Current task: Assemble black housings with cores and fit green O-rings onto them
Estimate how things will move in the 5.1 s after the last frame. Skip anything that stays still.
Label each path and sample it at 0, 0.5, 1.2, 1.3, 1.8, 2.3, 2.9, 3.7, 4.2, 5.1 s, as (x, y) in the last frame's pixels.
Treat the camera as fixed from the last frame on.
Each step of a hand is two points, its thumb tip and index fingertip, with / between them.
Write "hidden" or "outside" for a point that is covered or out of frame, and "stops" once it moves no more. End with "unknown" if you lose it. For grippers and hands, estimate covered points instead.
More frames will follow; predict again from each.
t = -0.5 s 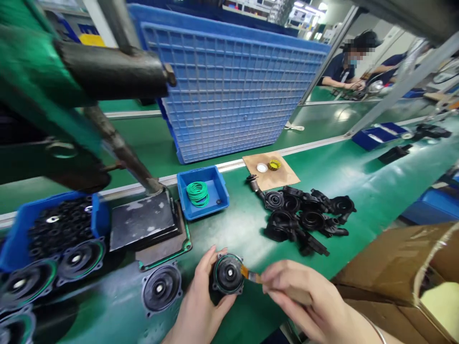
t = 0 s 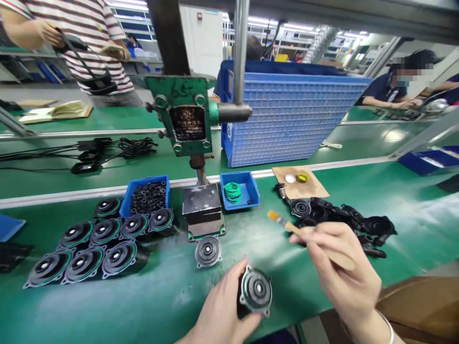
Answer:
small wooden-handled brush: (308, 239) (267, 192) (237, 170) (243, 165) (238, 170) (241, 237) (251, 248) (277, 244) (236, 232) (252, 258)
round black housing with core: (255, 290) (154, 284) (176, 258) stops
round black housing with core: (208, 251) (208, 251) (208, 251) (208, 251) (223, 262) (227, 272) (228, 272) (229, 270) (232, 273) (235, 273)
green O-ring: hidden hidden hidden hidden hidden (227, 264) (229, 267) (229, 270) (232, 272) (235, 273)
left hand: (247, 308)/(244, 261) (165, 294)/(144, 264) (179, 270)/(163, 244) (181, 275)/(159, 248) (220, 273)/(226, 245) (212, 279)/(219, 268) (215, 277)/(221, 279) (228, 294)/(224, 261) (237, 293)/(212, 241) (241, 287)/(214, 245)
right hand: (307, 248)/(304, 240) (259, 200)/(257, 202) (238, 188)/(237, 189) (241, 185)/(241, 185) (237, 188)/(239, 187) (244, 271)/(254, 276) (239, 298)/(249, 272) (267, 264)/(262, 255) (240, 226)/(245, 224) (248, 271)/(247, 259)

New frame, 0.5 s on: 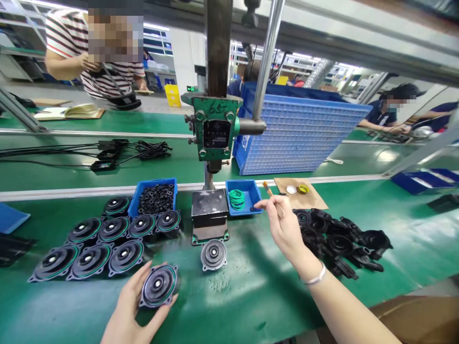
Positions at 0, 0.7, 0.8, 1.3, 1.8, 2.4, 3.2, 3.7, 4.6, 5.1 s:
small wooden-handled brush: (274, 199) (243, 177) (250, 173) (244, 177) (248, 240) (258, 252) (284, 248) (244, 235) (260, 260) (241, 287)
round black housing with core: (158, 286) (182, 260) stops
round black housing with core: (213, 254) (213, 254) (213, 254) (228, 266) (234, 274) (235, 275) (235, 274) (237, 277) stops
green O-ring: hidden hidden hidden hidden (234, 266) (235, 270) (235, 274) (237, 276) stops
left hand: (170, 295)/(149, 264) (184, 272)/(170, 245) (187, 277)/(168, 247) (225, 278)/(232, 249) (220, 281)/(227, 269) (224, 278)/(229, 280) (233, 298)/(231, 264) (241, 298)/(218, 245) (246, 292)/(220, 248) (247, 292)/(217, 249)
right hand: (266, 206)/(264, 207) (244, 194)/(243, 195) (246, 191)/(247, 192) (242, 195)/(245, 194) (251, 274)/(262, 278) (245, 301)/(256, 275) (274, 267)/(270, 257) (248, 229)/(252, 228) (257, 272)/(256, 261) (247, 315)/(248, 316)

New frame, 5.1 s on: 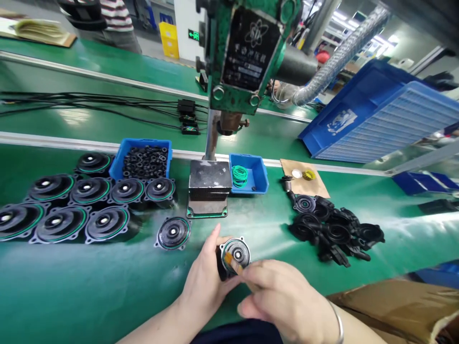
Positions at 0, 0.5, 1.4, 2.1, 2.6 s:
small wooden-handled brush: (242, 272) (243, 288) (273, 243) (295, 243) (318, 237)
round black housing with core: (174, 232) (174, 232) (174, 232) (209, 237) (263, 210)
round black housing with core: (235, 256) (235, 257) (150, 282) (193, 277) (263, 239)
green O-ring: (236, 255) (235, 257) (152, 281) (194, 277) (263, 239)
left hand: (241, 270)/(214, 227) (242, 273)/(216, 225) (154, 288)/(153, 246) (202, 304)/(217, 226) (274, 269)/(272, 205)
right hand: (249, 306)/(248, 304) (252, 333)/(244, 306) (293, 275)/(279, 276) (302, 253)/(296, 258) (315, 242)/(314, 239)

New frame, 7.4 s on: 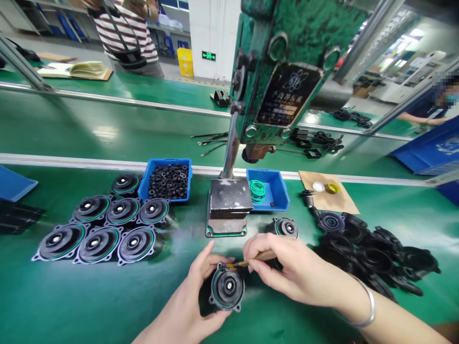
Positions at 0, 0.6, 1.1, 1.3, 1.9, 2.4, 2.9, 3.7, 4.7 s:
small wooden-handled brush: (252, 260) (253, 339) (225, 320) (234, 338) (305, 273) (289, 305) (244, 292) (218, 302) outside
round black housing with core: (227, 287) (232, 289) (233, 290) (233, 288) (264, 257) stops
round black housing with core: (136, 244) (136, 244) (136, 244) (136, 244) (136, 244) (145, 256) (199, 316) (203, 317) (213, 311)
left hand: (223, 303)/(211, 244) (239, 299)/(203, 260) (234, 296)/(203, 261) (241, 300)/(202, 259) (262, 282)/(252, 229) (147, 271)/(156, 243) outside/(187, 275) outside/(186, 268) (224, 319)/(179, 277)
right hand: (255, 268)/(251, 264) outside outside outside (327, 318)/(319, 326) (299, 315)/(300, 327) (253, 296)/(254, 296) (224, 318)/(219, 311) outside

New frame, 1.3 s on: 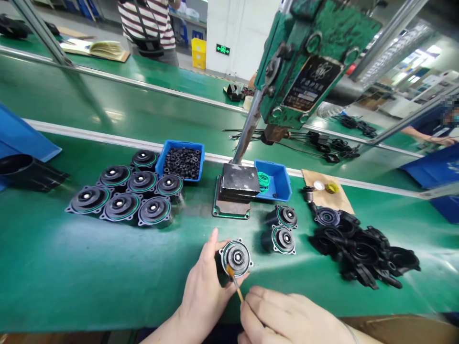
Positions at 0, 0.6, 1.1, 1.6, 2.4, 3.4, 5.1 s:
small wooden-handled brush: (237, 289) (302, 247) (288, 264) (251, 250) (229, 255) (218, 318) hidden
round black housing with core: (235, 258) (265, 236) stops
round black housing with core: (154, 209) (154, 209) (161, 221) (205, 275) (208, 277) (217, 274) (243, 224)
left hand: (241, 268)/(211, 229) (261, 258)/(257, 209) (163, 232)/(173, 210) (209, 300)/(197, 240) (215, 299)/(196, 235) (225, 282)/(190, 241) (174, 202)/(180, 181)
right hand: (245, 332)/(239, 309) (316, 284)/(310, 286) (294, 276)/(297, 274) (258, 255)/(260, 252) (234, 266)/(230, 261) outside/(216, 322) unknown

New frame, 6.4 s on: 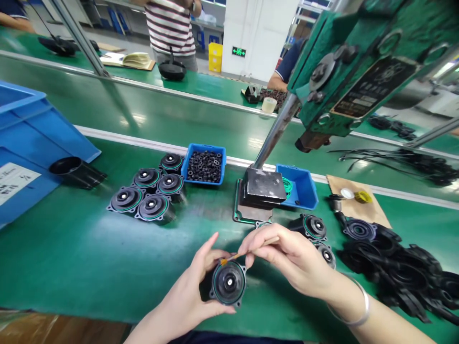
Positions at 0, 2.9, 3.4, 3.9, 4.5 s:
small wooden-handled brush: (247, 251) hidden (311, 295) (282, 282) (253, 276)
round black housing with core: (229, 283) (244, 234) stops
round black housing with core: (153, 206) (153, 206) (159, 226) (229, 294) (233, 295)
left hand: (230, 309)/(214, 236) (185, 227)/(172, 195) (162, 237)/(167, 217) (232, 325)/(222, 261) (235, 329)/(220, 251)

